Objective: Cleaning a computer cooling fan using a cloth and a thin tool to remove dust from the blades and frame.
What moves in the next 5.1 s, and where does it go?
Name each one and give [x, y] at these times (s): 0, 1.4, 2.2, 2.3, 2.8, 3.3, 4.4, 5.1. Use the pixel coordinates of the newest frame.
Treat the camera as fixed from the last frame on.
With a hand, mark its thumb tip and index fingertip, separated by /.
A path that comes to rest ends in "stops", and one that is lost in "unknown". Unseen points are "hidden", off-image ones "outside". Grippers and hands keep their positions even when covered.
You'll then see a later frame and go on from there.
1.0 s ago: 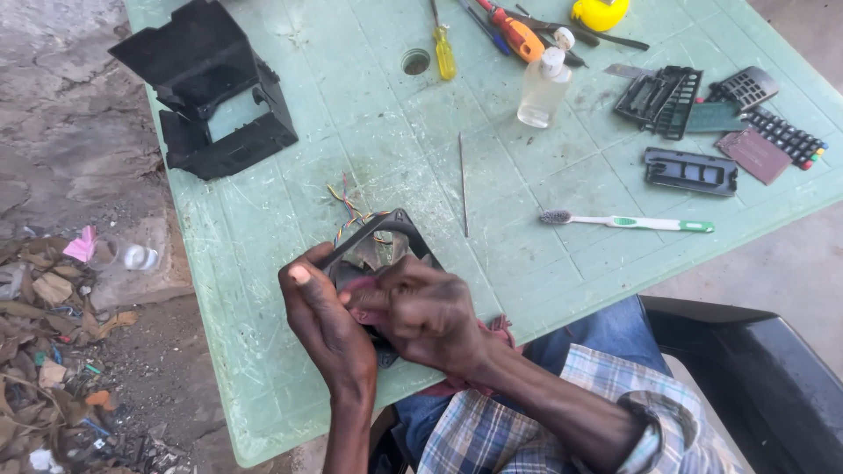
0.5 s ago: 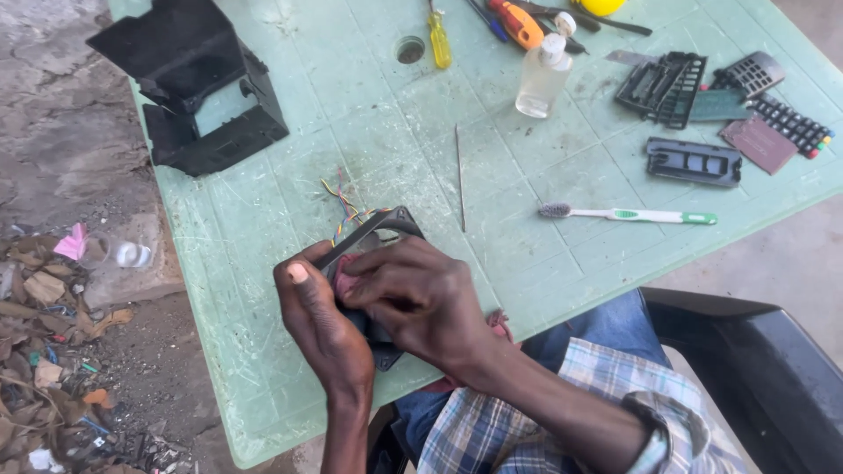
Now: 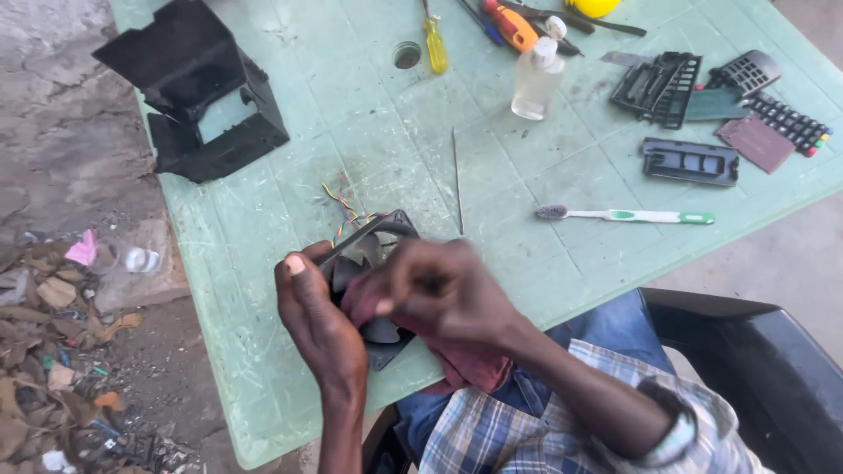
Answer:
black computer cooling fan with wires: [371, 284] [369, 290] [374, 286] [370, 288] [384, 287] [368, 286] [347, 214] [328, 148]
maroon cloth: [454, 353] [473, 348] [471, 349] [464, 355] [459, 337] [452, 361] [442, 329] [434, 303]
left hand: [293, 265]/[330, 257] [281, 269]/[317, 264] [287, 269]/[323, 263] [285, 276]/[319, 266] [305, 278]/[327, 258] [346, 264]/[329, 244] [327, 218]/[304, 196] [309, 136]/[282, 121]
right hand: [373, 302]/[397, 306] [347, 314]/[343, 308] [369, 309]/[381, 343] [357, 311]/[403, 337] [407, 271]/[411, 255] [369, 265]/[359, 271] [344, 201]/[334, 209] [338, 142]/[322, 127]

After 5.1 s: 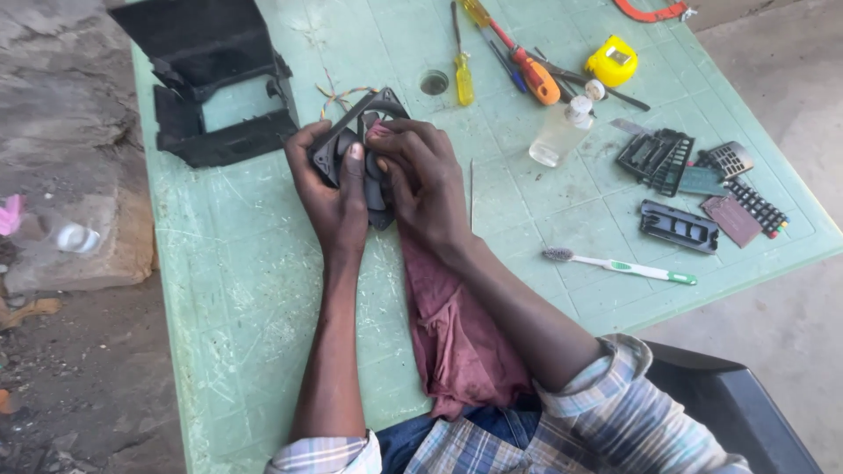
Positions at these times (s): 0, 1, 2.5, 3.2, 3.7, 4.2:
black computer cooling fan with wires: [369, 159] [335, 257] [347, 179] [347, 179] [356, 180] [378, 189]
left hand: [348, 143]/[321, 124] [298, 235]/[286, 223] [272, 145]/[273, 156] [193, 163]/[134, 181] [317, 163]/[316, 160] [353, 133]/[346, 161]
right hand: [380, 155]/[368, 138] [439, 219]/[432, 211] [442, 244]/[437, 236] [445, 245]/[438, 243] [443, 243]/[437, 234] [442, 243]/[436, 236]

